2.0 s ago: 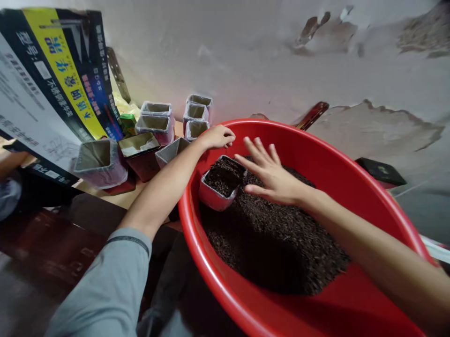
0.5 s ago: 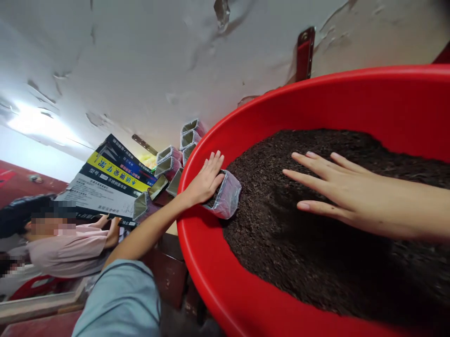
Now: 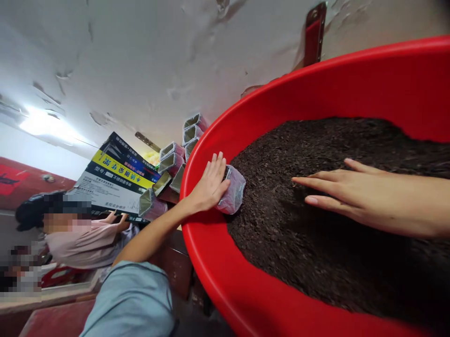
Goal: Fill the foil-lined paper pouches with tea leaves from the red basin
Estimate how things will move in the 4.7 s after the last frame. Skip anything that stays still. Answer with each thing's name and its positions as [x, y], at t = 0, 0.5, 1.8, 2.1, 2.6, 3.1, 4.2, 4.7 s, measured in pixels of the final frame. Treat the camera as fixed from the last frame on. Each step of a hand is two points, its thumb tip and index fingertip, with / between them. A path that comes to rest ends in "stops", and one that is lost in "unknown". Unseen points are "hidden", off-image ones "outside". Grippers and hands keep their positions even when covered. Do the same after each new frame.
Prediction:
left hand: [228, 184]/[227, 157] [230, 188]/[226, 159] [232, 178]/[233, 161] [218, 189]/[222, 168] [221, 216]/[219, 182] [185, 190]/[186, 170] [234, 211]/[224, 178] [227, 200]/[223, 176]
right hand: [308, 199]/[293, 198] [309, 190]/[302, 192] [306, 195]/[307, 196] [306, 204]/[308, 192] [291, 187]/[312, 194] [200, 190]/[211, 186] unknown

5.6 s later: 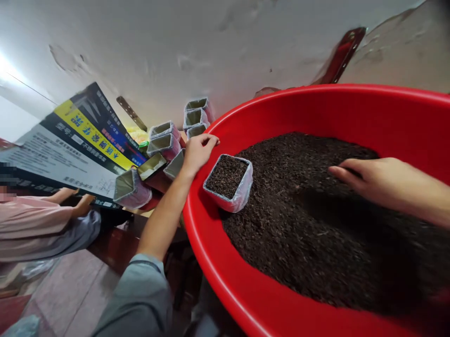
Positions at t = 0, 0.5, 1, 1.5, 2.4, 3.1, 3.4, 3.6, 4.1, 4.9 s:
red rectangular tea tin: [229, 183] [229, 183] [229, 183] [229, 183] [229, 183] [229, 183] [232, 185] [233, 187] [223, 206] [223, 206]
translucent white liner bag: [231, 185] [231, 185] [231, 185] [231, 185] [231, 185] [231, 185] [234, 181] [235, 180] [233, 172] [235, 169]
left hand: [214, 138]/[219, 143] [205, 133]/[211, 138] [238, 181]/[230, 151] [251, 201]/[234, 161] [239, 188]/[226, 146] [240, 157]/[234, 129] [210, 161]/[221, 162] [212, 158]/[232, 177] [205, 159]/[209, 171] [210, 179]/[214, 165]
right hand: [326, 170]/[344, 182] [204, 185]/[214, 179] [285, 175]/[274, 157] [299, 188]/[288, 172] [311, 186]/[294, 166] [275, 172]/[269, 167] [249, 160]/[243, 173] [250, 158]/[244, 171] [242, 152]/[244, 153] [245, 162]/[242, 143]

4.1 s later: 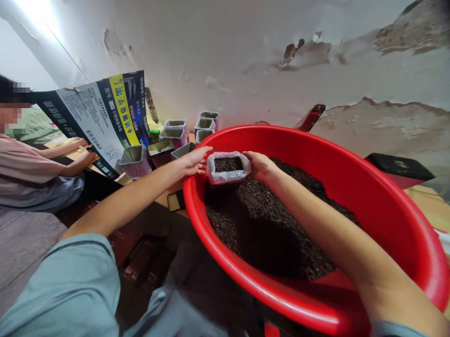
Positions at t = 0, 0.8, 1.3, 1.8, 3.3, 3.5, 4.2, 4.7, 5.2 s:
red rectangular tea tin: [228, 174] [228, 174] [228, 174] [228, 174] [228, 174] [228, 174] [218, 166] [253, 174] [258, 172]
translucent white liner bag: [228, 168] [229, 164] [232, 163] [231, 158] hidden [224, 167] [230, 154] [264, 162] [270, 166]
left hand: [213, 149]/[213, 157] [212, 163]/[217, 156] [212, 161]/[220, 158] [209, 158]/[216, 139] [236, 166]/[235, 164] [220, 172]/[222, 144] [224, 171]/[228, 150] [249, 176]/[273, 159] [260, 170]/[296, 157]
right hand: [238, 153]/[239, 155] [240, 158]/[240, 146] [247, 155]/[250, 143] [254, 151]/[252, 138] [219, 167]/[216, 162] [218, 163]/[217, 153] [231, 148]/[234, 148] [267, 161]/[266, 163] [267, 168]/[272, 172]

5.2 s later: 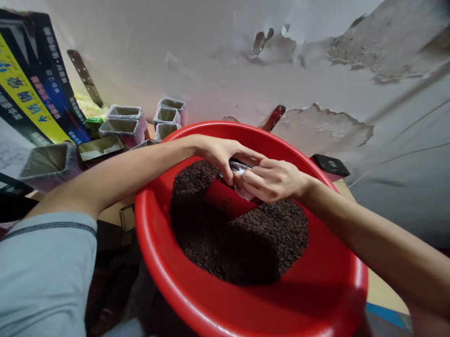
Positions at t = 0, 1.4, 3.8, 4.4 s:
red rectangular tea tin: [229, 190] [211, 196] hidden [192, 243]
translucent white liner bag: [241, 178] [254, 176] [226, 218] [225, 224]
left hand: [231, 185]/[266, 167] [246, 187]/[251, 183] unknown
right hand: [239, 182]/[243, 184] [234, 187]/[256, 169] [240, 226]/[242, 220] [236, 230]/[242, 229]

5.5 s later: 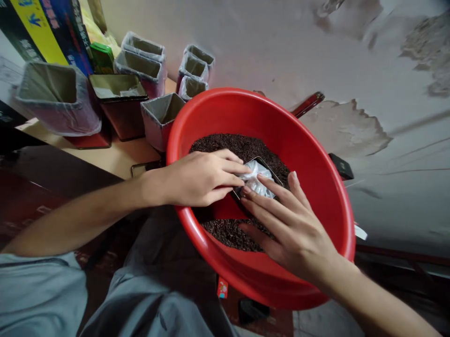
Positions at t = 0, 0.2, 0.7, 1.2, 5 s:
red rectangular tea tin: [236, 195] [239, 193] [246, 189] [246, 188] [286, 202]
black tin lid: [145, 170] [145, 170] [161, 172] [163, 174] [287, 197]
left hand: [233, 184]/[247, 189] [168, 159]/[166, 157] [164, 182]/[164, 163] [166, 185]/[171, 167] [280, 244]/[294, 178]

